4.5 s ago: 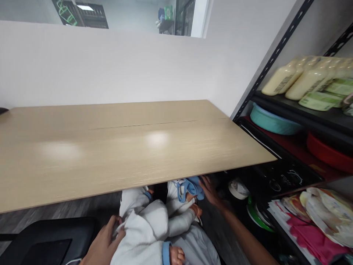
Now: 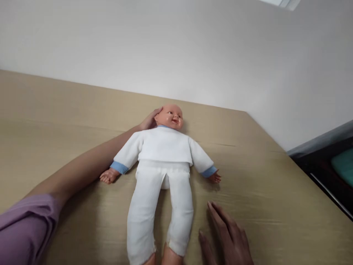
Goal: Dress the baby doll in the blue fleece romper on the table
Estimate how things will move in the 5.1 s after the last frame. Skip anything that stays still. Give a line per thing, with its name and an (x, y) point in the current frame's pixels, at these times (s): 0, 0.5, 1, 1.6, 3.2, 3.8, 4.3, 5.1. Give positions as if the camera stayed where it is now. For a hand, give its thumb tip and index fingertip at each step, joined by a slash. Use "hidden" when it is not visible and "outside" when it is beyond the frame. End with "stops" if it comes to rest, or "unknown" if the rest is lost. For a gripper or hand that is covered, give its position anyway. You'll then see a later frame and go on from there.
baby doll in white outfit: (164, 166) (166, 170) (166, 168) (164, 174) stops
left hand: (162, 108)/(174, 116) (166, 110)/(175, 115) (166, 112)/(174, 117) (135, 115)/(132, 119) outside outside unknown
right hand: (205, 234)/(211, 208) (205, 236)/(206, 213) (206, 236)/(206, 214) (210, 238)/(209, 220) outside outside outside unknown

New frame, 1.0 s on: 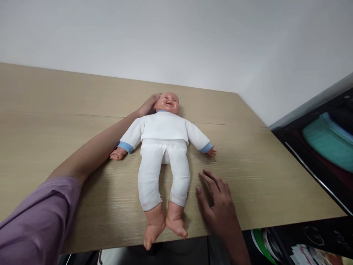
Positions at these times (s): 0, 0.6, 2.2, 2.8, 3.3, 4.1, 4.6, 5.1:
blue fleece romper: hidden hidden (191, 234) outside outside hidden outside outside
left hand: (161, 95)/(169, 100) (133, 98)/(130, 103) outside outside unknown
right hand: (200, 189)/(200, 175) (203, 190)/(202, 179) (201, 231)/(196, 227) outside/(219, 247) outside/(216, 258) outside outside outside

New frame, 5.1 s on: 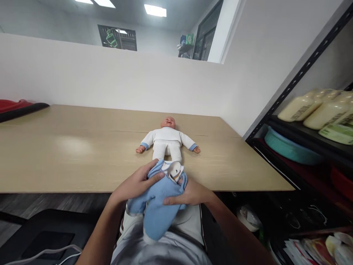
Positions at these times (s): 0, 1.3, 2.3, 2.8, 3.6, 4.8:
blue fleece romper: (161, 199) (166, 200) (167, 189) (163, 190) (162, 181) (162, 166)
left hand: (164, 176)/(165, 168) (158, 187)/(163, 184) (159, 188)/(159, 194) unknown
right hand: (165, 200)/(159, 180) (164, 211)/(157, 183) (163, 186)/(169, 192) (166, 187)/(163, 180) (168, 182)/(166, 168) (171, 155)/(169, 159)

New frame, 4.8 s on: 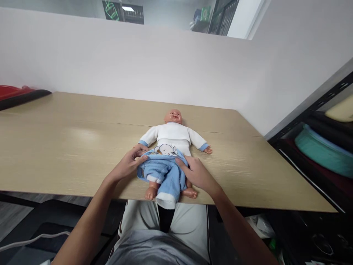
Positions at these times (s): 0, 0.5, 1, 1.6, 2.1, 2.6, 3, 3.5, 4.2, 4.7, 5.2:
blue fleece romper: (164, 173) (164, 175) (173, 183) (174, 192) (178, 193) (180, 183) (181, 173) (182, 166) (182, 163) (179, 160) (176, 163)
left hand: (150, 156)/(150, 155) (170, 130)/(172, 133) (180, 175)/(181, 170) (178, 189)/(183, 187) (185, 187)/(188, 183) (185, 174)/(181, 173) (186, 160)/(183, 160) (180, 170)/(187, 151) (178, 155)/(181, 151) (176, 153)/(180, 146) (166, 172)/(164, 163)
right hand: (176, 160)/(174, 164) (183, 164)/(175, 166) (183, 183)/(177, 167) (186, 190)/(182, 185) (194, 192)/(193, 194) (194, 179)/(194, 177) (197, 162)/(197, 164) (195, 152)/(192, 150) (196, 155)/(197, 150) (189, 148)/(188, 145) (193, 157)/(191, 149)

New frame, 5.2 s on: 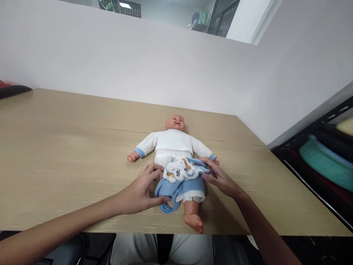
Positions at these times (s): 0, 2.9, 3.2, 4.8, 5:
blue fleece romper: (180, 183) hidden (177, 160) (174, 156) (171, 165)

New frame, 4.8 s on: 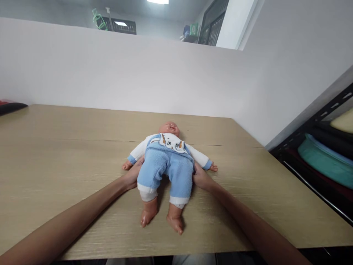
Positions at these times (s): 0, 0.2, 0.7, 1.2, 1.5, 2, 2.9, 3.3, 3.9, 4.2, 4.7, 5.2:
baby doll in white outfit: (168, 153) (165, 159) (164, 156) (163, 159) (163, 159) (163, 159) (163, 159) (163, 159) (163, 159) (163, 159) (163, 159) (161, 155)
blue fleece romper: (167, 165) (164, 175) (165, 171) (163, 174) (161, 177) (164, 173) (166, 173) (165, 171) (165, 171) (165, 170) (162, 171) (160, 174)
right hand: (183, 174)/(180, 159) (187, 175)/(179, 169) (182, 167)/(179, 156) (184, 164)/(182, 158) (172, 152)/(174, 149) (163, 147)/(164, 145) (175, 155)/(179, 157) (174, 151)/(170, 151) (185, 165)/(185, 161) (188, 155)/(187, 153) (136, 145)/(131, 142) (138, 142)/(128, 135)

